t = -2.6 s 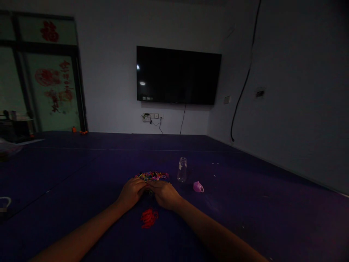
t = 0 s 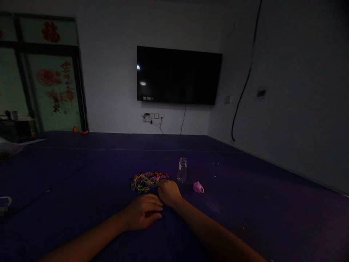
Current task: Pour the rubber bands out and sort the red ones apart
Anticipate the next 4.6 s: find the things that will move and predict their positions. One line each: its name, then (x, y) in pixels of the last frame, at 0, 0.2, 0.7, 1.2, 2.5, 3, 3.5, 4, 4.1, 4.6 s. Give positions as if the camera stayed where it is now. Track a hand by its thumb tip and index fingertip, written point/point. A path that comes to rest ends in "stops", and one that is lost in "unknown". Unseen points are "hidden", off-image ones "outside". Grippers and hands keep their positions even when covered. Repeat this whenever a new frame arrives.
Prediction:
left hand: (161, 217)/(166, 214) (162, 220)/(166, 219) (152, 191)/(156, 192) (151, 192)/(149, 179) (148, 189)/(145, 175) (148, 183)/(144, 182) (150, 184)/(147, 194) (147, 190)/(153, 189) (148, 190)/(154, 189) (152, 193)/(151, 198)
right hand: (160, 188)/(156, 188) (160, 188)/(155, 188) (161, 179)/(162, 172) (155, 175)/(155, 170) (150, 184)/(146, 186) (167, 180)/(160, 172) (164, 188)/(155, 182) (164, 187)/(156, 186) (164, 187)/(157, 186) (162, 188)/(154, 177)

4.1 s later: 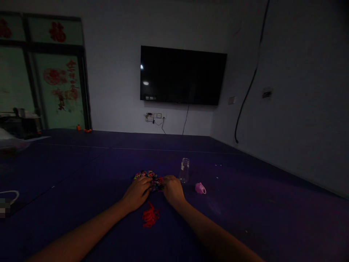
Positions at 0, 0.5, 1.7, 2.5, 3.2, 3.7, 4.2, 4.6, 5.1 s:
red rubber band: hidden hidden hidden hidden hidden hidden (153, 192) (161, 184) (153, 191)
left hand: (150, 189)/(156, 188) (153, 192)/(153, 197) (149, 188)/(155, 185) (141, 188)/(149, 190) (144, 191)/(155, 191) (144, 191)/(156, 188) (146, 187)/(151, 189) stops
right hand: (166, 186)/(159, 185) (164, 187)/(156, 176) (164, 186)/(157, 188) (164, 186)/(158, 190) (160, 190)/(155, 191) (159, 192)/(151, 192) (159, 194)/(150, 197) (163, 185)/(156, 187) (159, 192)/(150, 194)

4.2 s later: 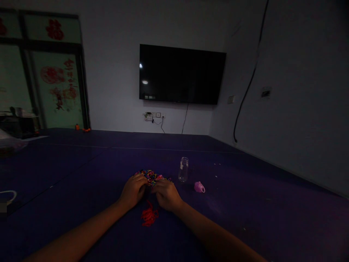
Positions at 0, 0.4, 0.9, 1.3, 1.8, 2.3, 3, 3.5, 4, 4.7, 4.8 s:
red rubber band: (152, 191) (160, 183) (152, 190) (152, 192) hidden hidden hidden hidden hidden hidden hidden
right hand: (157, 193)/(149, 196) (162, 184)/(155, 186) (158, 191)/(149, 193) (159, 190)/(150, 192) (163, 184)/(156, 179) (163, 186)/(156, 179) (160, 188)/(150, 182) (159, 189)/(149, 184) (161, 186)/(155, 185) (158, 187)/(149, 183) (158, 188)/(149, 183)

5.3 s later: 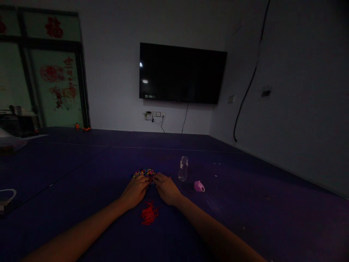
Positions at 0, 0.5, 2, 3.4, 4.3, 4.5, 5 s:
right hand: (158, 186)/(151, 182) (158, 186)/(151, 184) (161, 184)/(154, 178) (159, 186)/(151, 180) (158, 191)/(149, 190) (158, 190)/(149, 189) (157, 188)/(149, 186)

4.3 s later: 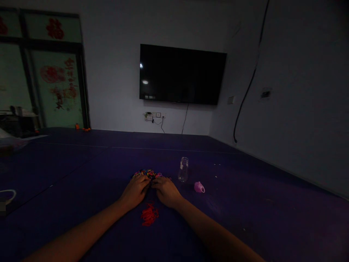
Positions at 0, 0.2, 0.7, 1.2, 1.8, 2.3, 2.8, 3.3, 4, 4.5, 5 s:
red rubber band: hidden hidden hidden hidden (150, 193) (149, 200) hidden hidden hidden hidden hidden
left hand: (148, 186)/(153, 186) (147, 187)/(152, 186) (146, 188)/(153, 187) (148, 187)/(152, 187) (151, 192)/(149, 196) (154, 196)/(146, 204) (153, 187)/(147, 201) (147, 178)/(144, 188) (149, 187)/(149, 191) (148, 188)/(153, 186) (148, 188)/(155, 184)
right hand: (158, 191)/(149, 191) (158, 191)/(149, 190) (158, 189)/(149, 186) (158, 188)/(151, 184) (162, 185)/(157, 185) (162, 184)/(155, 179) (154, 186)/(153, 180) (155, 185)/(154, 179) (162, 180)/(158, 181) (158, 184)/(151, 183) (156, 185)/(150, 184)

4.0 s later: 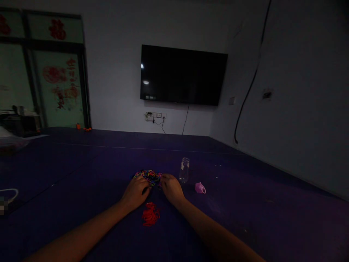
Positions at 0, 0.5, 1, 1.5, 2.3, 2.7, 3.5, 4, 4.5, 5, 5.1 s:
left hand: (150, 187)/(150, 192) (149, 188)/(154, 187) (149, 189)/(156, 184) (143, 183)/(145, 179) (147, 184)/(150, 182) (147, 185)/(151, 182) (148, 188)/(155, 186) (148, 189)/(157, 185) (148, 186)/(155, 183) stops
right hand: (163, 180)/(158, 182) (159, 184)/(152, 184) (157, 185)/(151, 184) (166, 178)/(160, 179) (159, 182)/(157, 183) (160, 182)/(157, 182) (156, 182)/(149, 180) (156, 182)/(150, 186) (166, 176)/(163, 181) (165, 179)/(164, 183) (165, 179)/(164, 182)

